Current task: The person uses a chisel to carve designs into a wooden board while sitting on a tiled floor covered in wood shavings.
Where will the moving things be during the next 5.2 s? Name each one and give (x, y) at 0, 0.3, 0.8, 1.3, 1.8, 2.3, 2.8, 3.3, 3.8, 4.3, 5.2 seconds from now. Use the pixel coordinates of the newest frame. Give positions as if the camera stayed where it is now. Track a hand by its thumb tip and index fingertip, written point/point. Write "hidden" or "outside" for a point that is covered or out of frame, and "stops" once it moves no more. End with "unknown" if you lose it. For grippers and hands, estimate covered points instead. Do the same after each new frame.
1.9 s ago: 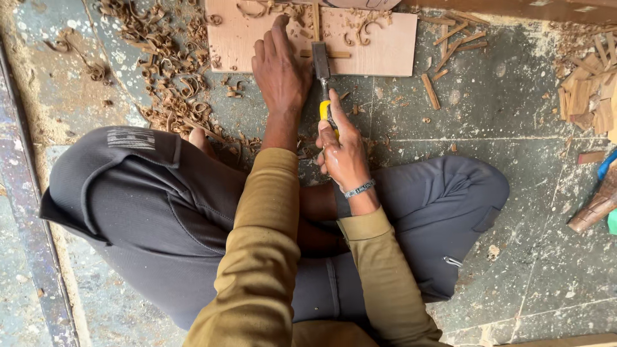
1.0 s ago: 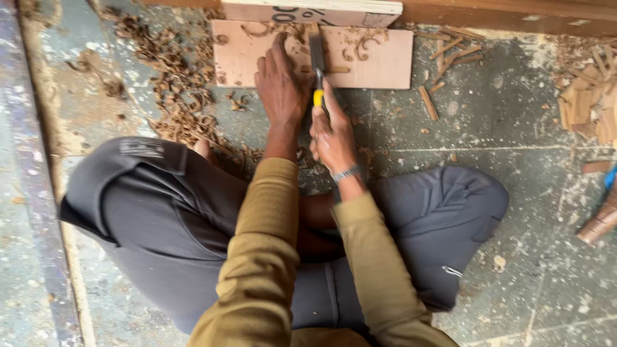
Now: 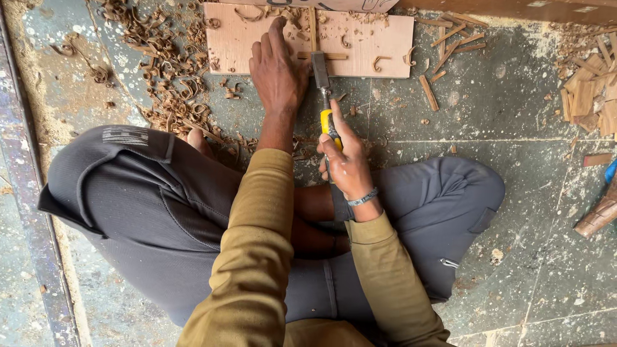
yellow-handled chisel: (326, 109) (325, 111) (323, 105) (322, 69) (326, 76) (346, 86) (341, 106) (327, 112) (318, 98) (318, 93) (317, 70)
thin wooden strip: (313, 30) (314, 32) (314, 32) (312, 29) (312, 34) (304, 26) (308, 32) (310, 31) (309, 25) (309, 24) (309, 10)
left hand: (310, 61)/(279, 17) (309, 66)/(280, 19) (306, 59)/(281, 22) (308, 63)/(281, 22) (312, 60)/(292, 18) (310, 44)/(301, 46) (318, 62)/(281, 39) (302, 62)/(276, 25) (304, 63)/(270, 21) (294, 60)/(265, 10) (309, 66)/(267, 10)
right hand: (323, 136)/(336, 100) (322, 137)/(335, 102) (318, 126)/(330, 92) (315, 93)/(328, 62) (322, 99)/(336, 67) (337, 105)/(354, 73) (341, 130)/(347, 105) (326, 136)/(335, 106) (313, 116)/(327, 87) (315, 112)/(325, 83) (318, 88)/(329, 51)

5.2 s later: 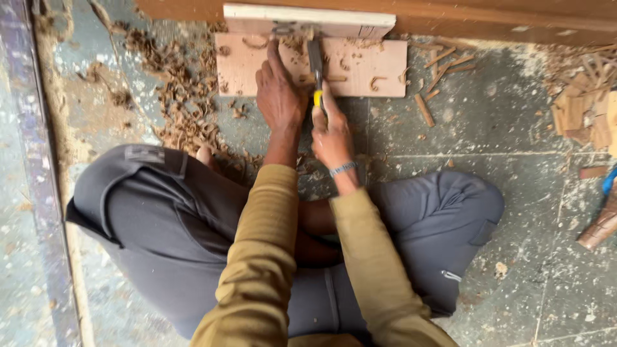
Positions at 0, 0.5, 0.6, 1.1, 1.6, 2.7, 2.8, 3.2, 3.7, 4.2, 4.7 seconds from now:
yellow-handled chisel: (318, 91) (349, 93) (342, 101) (319, 100) (332, 95) (369, 110) (361, 114) (343, 116) (326, 128) (320, 115) (319, 103)
thin wooden strip: (310, 37) (310, 56) (311, 56) (307, 46) (310, 55) (302, 52) (307, 52) (309, 54) (309, 53) (311, 51) (312, 43)
left hand: (311, 87)/(271, 38) (313, 82)/(268, 33) (315, 82)/(270, 33) (307, 84)/(271, 35) (312, 82)/(285, 36) (302, 60)/(296, 59) (311, 68)/(301, 70) (320, 77)/(295, 75) (302, 86)/(280, 63) (293, 87)/(278, 61) (305, 88)/(279, 61)
right hand: (319, 107)/(329, 74) (346, 103)/(351, 84) (341, 119)/(351, 91) (315, 115)/(325, 86) (338, 97)/(338, 77) (359, 126)/(369, 102) (349, 135)/(364, 107) (337, 140)/(350, 113) (325, 151)/(336, 122) (318, 132)/(327, 109) (320, 125)/(327, 98)

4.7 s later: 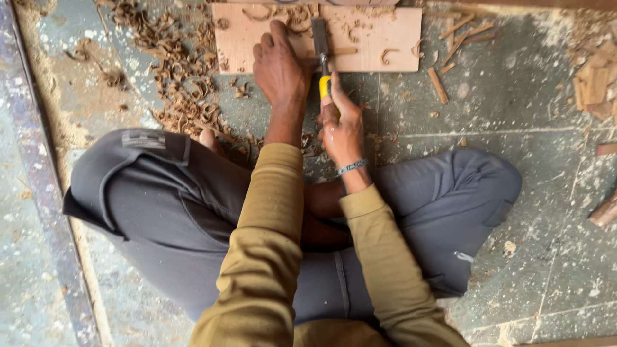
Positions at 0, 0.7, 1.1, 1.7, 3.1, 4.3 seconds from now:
yellow-handled chisel: (325, 79) (336, 76) (333, 98) (325, 86) (350, 82) (325, 73)
thin wooden strip: (316, 13) (316, 30) (317, 24) (316, 19) (306, 21) (314, 26)
left hand: (309, 63)/(281, 34) (312, 61)/(279, 26) (307, 59)/(279, 28) (305, 63)/(277, 32) (312, 42)/(301, 46) (311, 62)/(282, 26)
right hand: (326, 103)/(333, 74) (344, 83)/(348, 61) (337, 120)/(342, 92) (325, 104)/(332, 76) (354, 98)/(360, 73) (324, 97)/(333, 69)

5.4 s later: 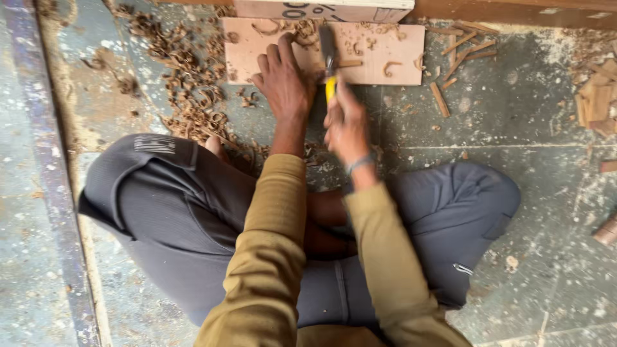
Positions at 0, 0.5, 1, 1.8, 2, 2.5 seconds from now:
yellow-handled chisel: (331, 81) (367, 83) (352, 104) (333, 116) (332, 113) (338, 115)
left hand: (309, 73)/(288, 33) (315, 46)/(312, 32) (326, 60)/(298, 46) (314, 74)/(287, 37) (313, 74)/(286, 36) (322, 72)/(283, 33)
right hand: (333, 103)/(339, 74) (370, 95)/(375, 71) (352, 123)/(361, 93) (333, 137)/(341, 109) (332, 128)/(339, 97) (339, 133)/(345, 106)

